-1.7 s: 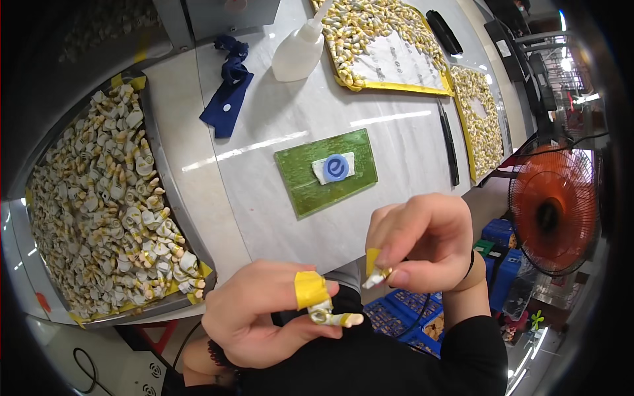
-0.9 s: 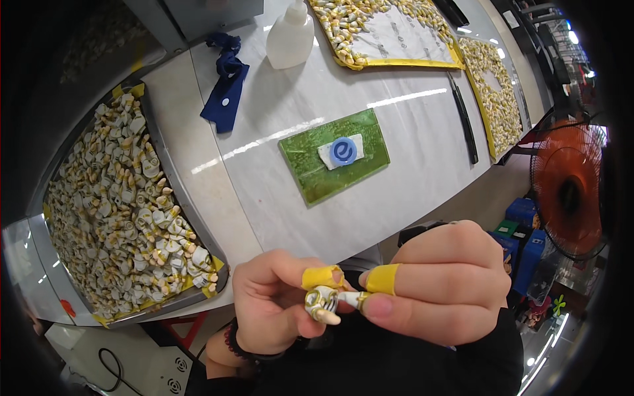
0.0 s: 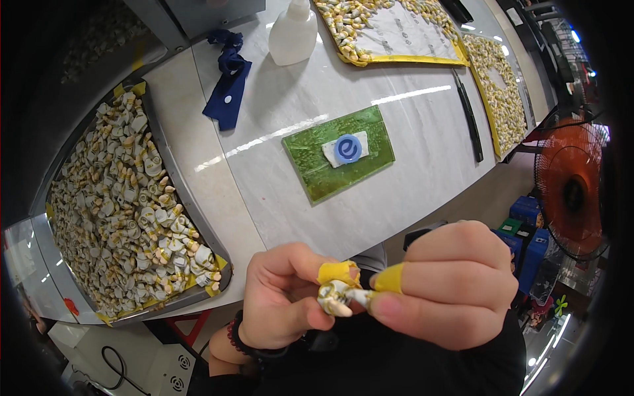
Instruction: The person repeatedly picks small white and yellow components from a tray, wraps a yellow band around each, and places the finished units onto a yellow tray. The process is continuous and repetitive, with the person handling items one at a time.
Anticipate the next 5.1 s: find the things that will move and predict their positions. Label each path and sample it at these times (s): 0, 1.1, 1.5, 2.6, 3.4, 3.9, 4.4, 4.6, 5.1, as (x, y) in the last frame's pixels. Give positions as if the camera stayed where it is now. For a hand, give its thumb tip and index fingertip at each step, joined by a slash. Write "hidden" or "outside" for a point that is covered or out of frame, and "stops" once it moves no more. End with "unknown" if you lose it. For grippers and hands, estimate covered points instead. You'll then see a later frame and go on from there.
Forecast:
white and yellow figurine torso: (334, 296) (340, 307) (321, 298) (350, 313) (228, 329) hidden hidden hidden hidden
small white and yellow figurine arm: (364, 297) (359, 297) (336, 313) (365, 326) hidden hidden hidden hidden hidden
left hand: (309, 323)/(336, 269) (366, 313)/(351, 287) (349, 311)/(317, 274) (353, 320)/(342, 303) (225, 326)/(214, 308) (59, 97)/(58, 82) (52, 106)/(56, 97) (112, 347)/(119, 329) (300, 355)/(305, 329)
right hand: (370, 297)/(384, 297) (369, 296)/(370, 294) (367, 318)/(380, 300) (357, 327)/(372, 303) (437, 225)/(450, 221) (461, 199)/(451, 210) (503, 105)/(497, 125) (448, 28)/(449, 24) (402, 13)/(402, 10)

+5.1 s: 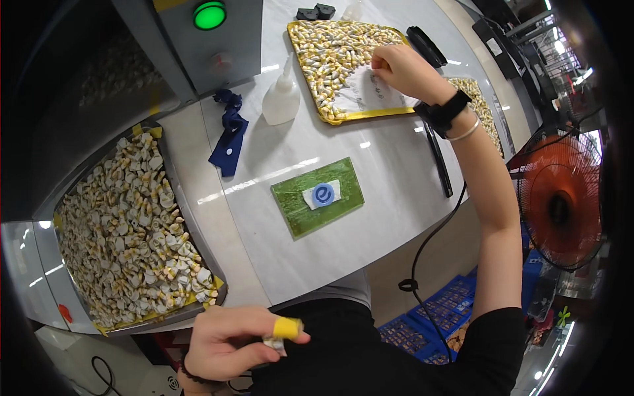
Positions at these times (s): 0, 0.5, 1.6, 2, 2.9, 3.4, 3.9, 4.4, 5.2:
white and yellow figurine torso: (274, 344) (281, 296) (305, 297) (310, 308) (321, 309) (296, 316) (291, 329) (291, 333) (267, 333)
small white and yellow figurine arm: hidden hidden (312, 283) (305, 296) (329, 313) (309, 328) (301, 342) (303, 347) (281, 347)
small white and yellow figurine arm: hidden hidden hidden hidden hidden hidden hidden (357, 208) (341, 263)
left hand: (280, 359)/(285, 337) (275, 306)/(289, 277) (283, 291)/(316, 292) (291, 296)/(323, 304) (322, 336)/(321, 290) (317, 341)/(295, 297) (305, 353)/(297, 310) (299, 357)/(294, 315) (275, 362)/(270, 316)
right hand: (378, 66)/(379, 63) (354, 196)/(343, 190) (330, 275)/(320, 274) (322, 291)/(314, 282) (351, 313)/(345, 315) (498, 104)/(497, 95) (471, 120)/(471, 117) (371, 211)/(366, 200) (350, 198)/(337, 193)

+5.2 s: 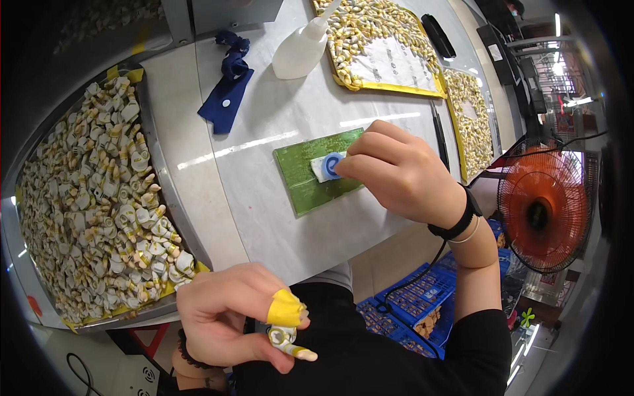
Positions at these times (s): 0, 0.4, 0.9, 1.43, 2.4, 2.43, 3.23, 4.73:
white and yellow figurine torso: (281, 337) (311, 321) (328, 319) (344, 322) (345, 312) (346, 313) (356, 309) hidden
small white and yellow figurine arm: (301, 352) (335, 332) (350, 328) (362, 329) (345, 317) (346, 317) (360, 306) hidden
small white and yellow figurine arm: (366, 247) (358, 294) (348, 309) (355, 312) (360, 326) (361, 326) (368, 321) hidden
left hand: (298, 372)/(281, 314) (339, 348)/(305, 299) (353, 333)/(326, 301) (349, 327)/(339, 310) (348, 322)/(344, 298) (349, 323)/(345, 299) (353, 321)/(359, 302) (55, 55)/(56, 35)
right hand: (362, 174)/(351, 167) (363, 289)/(373, 284) (360, 307)/(368, 299) (354, 309)/(376, 304) (363, 325)/(373, 305) (363, 325)/(374, 305) (368, 334)/(374, 304) (414, 270)/(423, 248)

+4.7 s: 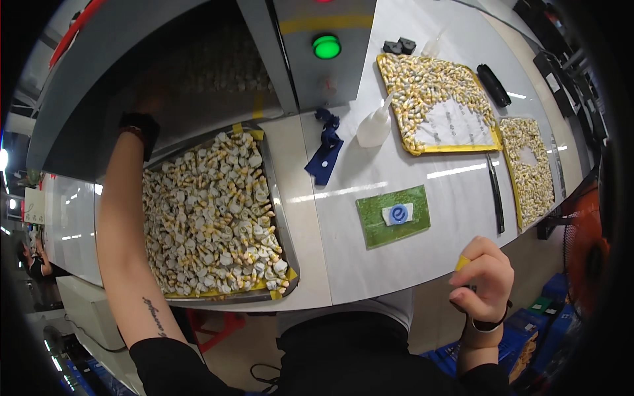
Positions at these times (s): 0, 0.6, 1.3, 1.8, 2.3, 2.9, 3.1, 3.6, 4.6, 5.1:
white and yellow figurine torso: hidden hidden (366, 309) (358, 295) (360, 289) (361, 281) (365, 275) (376, 290) (384, 296) (392, 297)
small white and yellow figurine arm: hidden hidden hidden hidden hidden hidden hidden (379, 274) (390, 285) (398, 303)
left hand: (181, 86)/(179, 69) (264, 346)/(274, 339) (354, 318)/(378, 295) (354, 299)/(374, 288) (362, 305)/(376, 275) (352, 283)/(376, 271) (354, 276)/(381, 265) (364, 276)/(390, 288) (373, 300)/(396, 290) (388, 312)/(400, 281)
right hand: (447, 297)/(457, 281) (479, 113)/(474, 98) (461, 115)/(459, 111) (467, 121)/(471, 119) (433, 219)/(425, 215) (422, 223)/(417, 217) (422, 249)/(420, 245) (399, 271)/(390, 269) (394, 277)/(395, 275) (404, 296)/(409, 296)

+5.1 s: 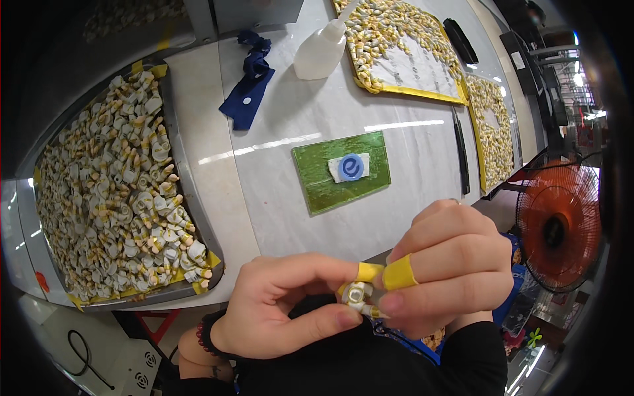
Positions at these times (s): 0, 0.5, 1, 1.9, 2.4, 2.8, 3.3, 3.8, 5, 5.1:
white and yellow figurine torso: (356, 295) (325, 306) (311, 299) (316, 316) (308, 310) (315, 308) (321, 289) (318, 287) (325, 304) (327, 301)
small white and yellow figurine arm: (371, 311) (342, 320) (326, 313) (337, 329) (331, 320) (339, 322) (322, 290) (324, 294) (333, 324) (324, 318)
small white and yellow figurine arm: hidden hidden hidden hidden hidden (383, 276) (347, 290) (341, 285) (349, 311) (344, 315)
left hand: (356, 319)/(363, 270) (346, 322)/(322, 277) (333, 321)/(323, 280) (338, 354)/(318, 297) (336, 351)/(309, 285) (341, 346)/(313, 285) (296, 298)/(331, 270) (302, 306)/(325, 269) (336, 334)/(322, 281) (314, 332)/(339, 281)
right hand: (378, 298)/(389, 300) (552, 197)/(551, 182) (483, 107)/(486, 105) (378, 175)/(371, 168) (381, 178)/(377, 169) (382, 265)/(394, 265) (360, 296)/(369, 293) (353, 294)/(360, 287) (372, 305)/(380, 287) (372, 314)/(380, 286)

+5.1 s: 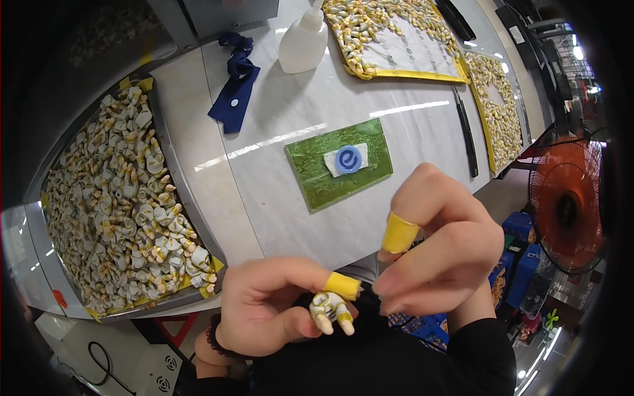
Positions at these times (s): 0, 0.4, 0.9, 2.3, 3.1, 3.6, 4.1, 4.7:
white and yellow figurine torso: (326, 305) (344, 312) (171, 325) hidden hidden hidden hidden hidden
small white and yellow figurine arm: (323, 322) (346, 327) (194, 337) hidden hidden hidden hidden hidden
small white and yellow figurine arm: (344, 319) (364, 325) (194, 324) hidden hidden hidden hidden hidden
white and yellow figurine torso: hidden hidden hidden (288, 338) (285, 296) (291, 288) (329, 293) (333, 305)
left hand: (311, 337)/(340, 282) (333, 337)/(350, 295) (192, 342)/(164, 300) (295, 359)/(308, 327) (265, 312)/(301, 275) (263, 293)/(315, 273) (295, 274)/(349, 286) (308, 281)/(351, 306)
right hand: (373, 317)/(380, 288) (362, 336)/(361, 307) (430, 317)/(456, 257) (405, 34)/(406, 27) (382, 169)/(378, 162) (370, 172)/(364, 168) (355, 262)/(351, 269) (352, 281)/(340, 278)

